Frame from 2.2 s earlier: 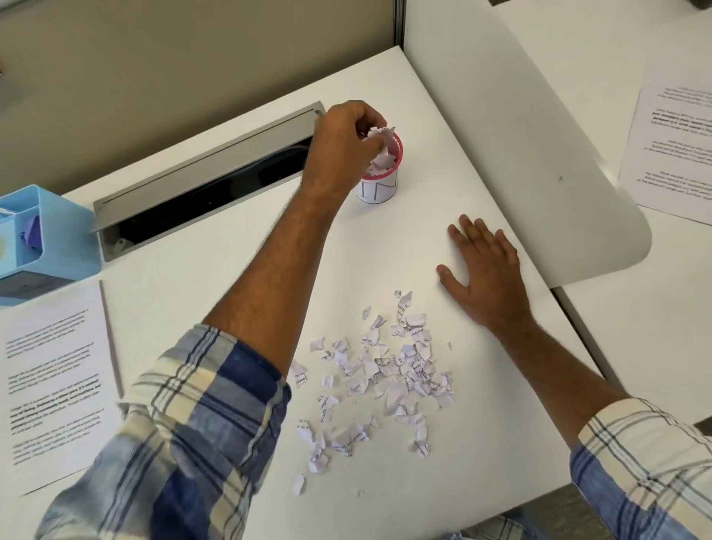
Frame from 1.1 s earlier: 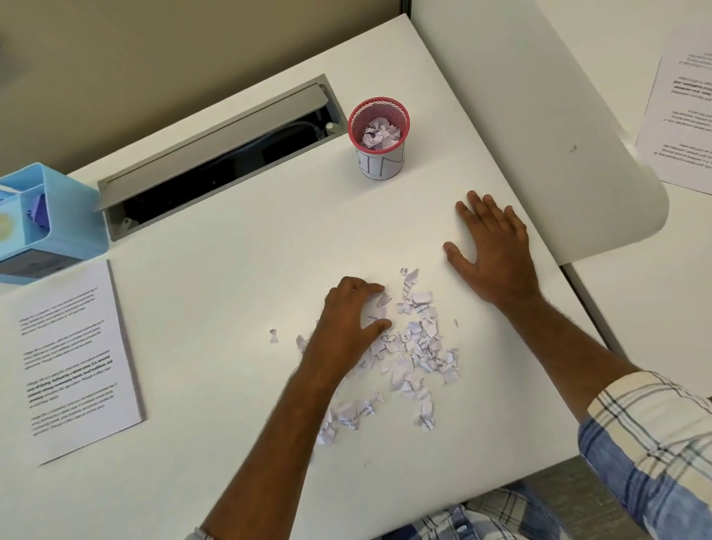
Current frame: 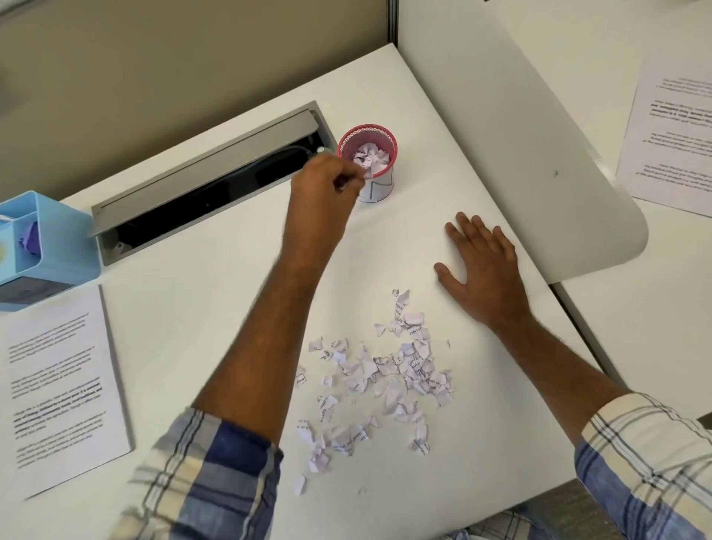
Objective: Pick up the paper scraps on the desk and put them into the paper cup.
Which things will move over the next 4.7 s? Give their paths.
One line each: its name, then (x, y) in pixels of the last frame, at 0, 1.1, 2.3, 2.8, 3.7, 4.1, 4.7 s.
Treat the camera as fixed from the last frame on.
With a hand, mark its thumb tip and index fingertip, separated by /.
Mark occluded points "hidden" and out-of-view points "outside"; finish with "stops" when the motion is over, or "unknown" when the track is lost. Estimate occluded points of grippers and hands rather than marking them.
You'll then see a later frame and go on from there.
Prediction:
bunch of paper scraps: (400, 304) (399, 302) (378, 172) hidden hidden hidden hidden
bunch of paper scraps: hidden hidden (414, 353) (414, 353) (418, 345) (419, 338) (373, 169)
left hand: (355, 181)/(357, 177) (422, 324)/(407, 289) (368, 174)/(371, 165) (341, 149)/(346, 132) (422, 349)/(421, 326) (411, 331)/(419, 327) (362, 159)/(371, 150)

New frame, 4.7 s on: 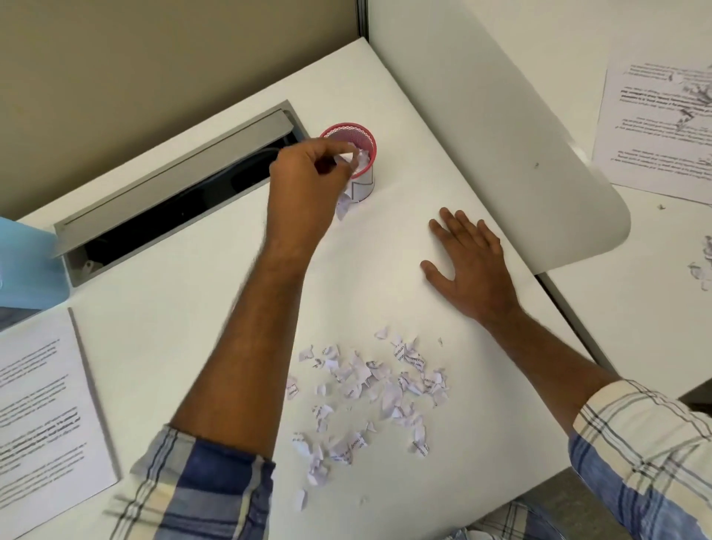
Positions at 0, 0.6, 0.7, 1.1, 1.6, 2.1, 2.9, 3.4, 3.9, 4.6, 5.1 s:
bunch of paper scraps: (353, 169) (355, 153) hidden hidden hidden hidden hidden hidden hidden hidden hidden
bunch of paper scraps: hidden hidden hidden hidden hidden (288, 385) (352, 359) (333, 350) (341, 164) hidden hidden
left hand: (341, 160)/(350, 151) (344, 135)/(347, 125) (336, 130)/(339, 121) (327, 242)/(326, 231) (289, 365)/(270, 354) (315, 392)/(279, 369) (354, 372)/(349, 353) (340, 350)/(334, 345) (342, 176)/(329, 178) (311, 241)/(294, 216) (254, 383)/(220, 362)

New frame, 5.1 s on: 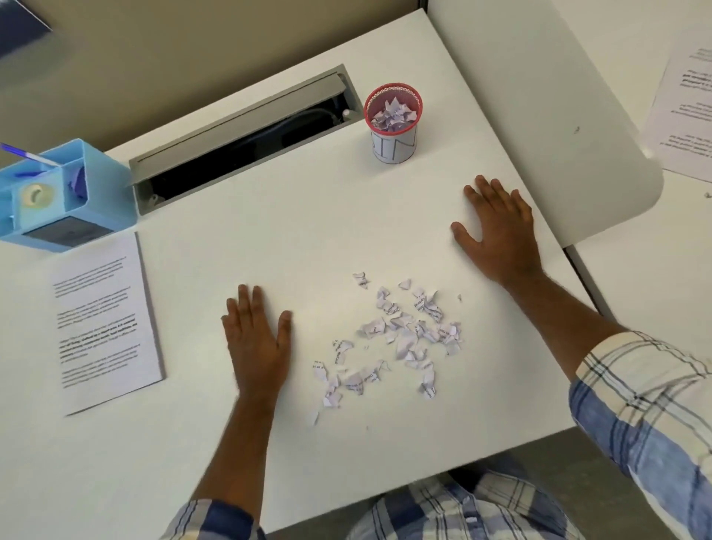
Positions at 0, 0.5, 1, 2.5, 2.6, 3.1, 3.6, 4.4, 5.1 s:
bunch of paper scraps: (427, 304) (427, 304) (423, 309) (414, 230) (405, 181) (401, 102) hidden hidden hidden
bunch of paper scraps: hidden hidden hidden (444, 338) (444, 338) (444, 338) (444, 338) (461, 318) (396, 107)
right hand: (460, 225)/(473, 192) (446, 280)/(445, 249) (447, 320)/(425, 315) (417, 227)/(413, 223) (408, 187)/(405, 182) (415, 100)/(401, 88) (434, 272)/(426, 266) (467, 321)/(463, 322) (405, 110)/(403, 103)

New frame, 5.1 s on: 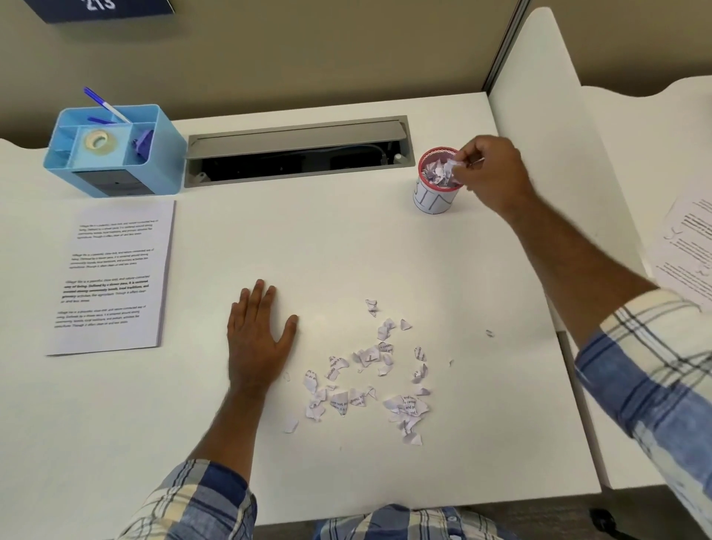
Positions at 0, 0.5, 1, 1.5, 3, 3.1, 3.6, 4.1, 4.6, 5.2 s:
bunch of paper scraps: (419, 371) (419, 371) (419, 371) (419, 371) (431, 350) (444, 329) (448, 168) hidden hidden hidden
right hand: (457, 174)/(457, 168) (434, 183)/(434, 172) (457, 165)/(444, 166) (491, 305)/(482, 289) (440, 353)/(431, 348) (444, 330)/(438, 324) (449, 168)/(446, 160) (460, 187)/(460, 179) (435, 368)/(433, 352) (403, 423)/(391, 401)

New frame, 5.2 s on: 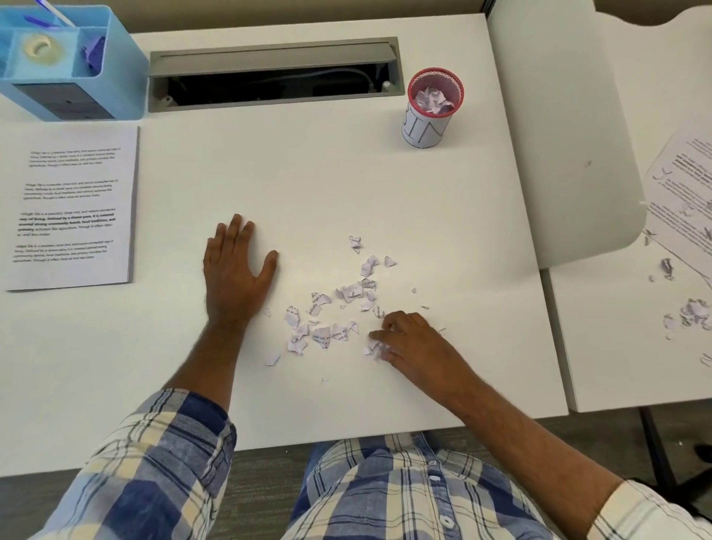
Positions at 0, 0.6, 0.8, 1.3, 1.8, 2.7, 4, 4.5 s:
bunch of paper scraps: (379, 346) (408, 306) (419, 242) (435, 88) hidden hidden hidden hidden
bunch of paper scraps: hidden (370, 269) (370, 269) (370, 269) (370, 269) (370, 269) (368, 285) (434, 204)
right hand: (385, 355)/(373, 335) (414, 302)/(410, 294) (423, 240)/(425, 229) (439, 88)/(439, 81) (465, 102)/(459, 94) (418, 357)/(413, 331) (370, 287)/(362, 284) (432, 205)/(428, 200)

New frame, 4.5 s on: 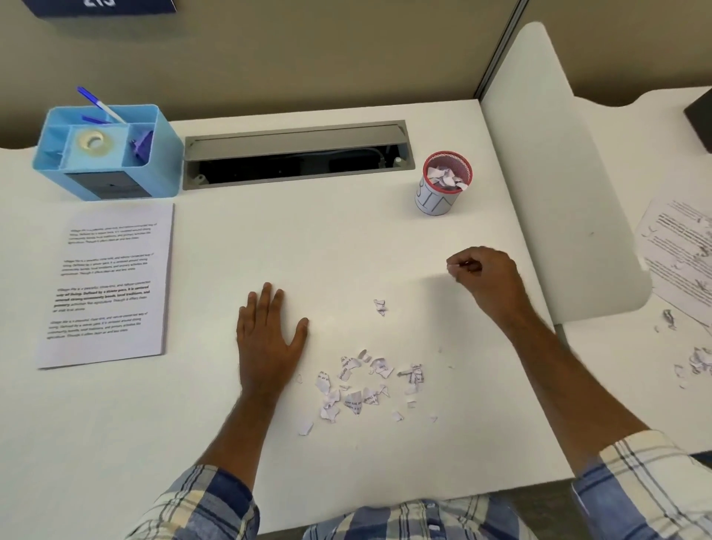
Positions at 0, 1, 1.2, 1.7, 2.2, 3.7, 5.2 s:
bunch of paper scraps: (378, 366) (378, 366) (378, 366) (378, 366) (378, 366) (419, 292) hidden
right hand: (454, 272)/(449, 268) (443, 186)/(436, 181) (443, 179)/(433, 181) (455, 179)/(442, 177) (388, 318)/(370, 308) (427, 294)/(418, 289) (461, 336)/(450, 319)

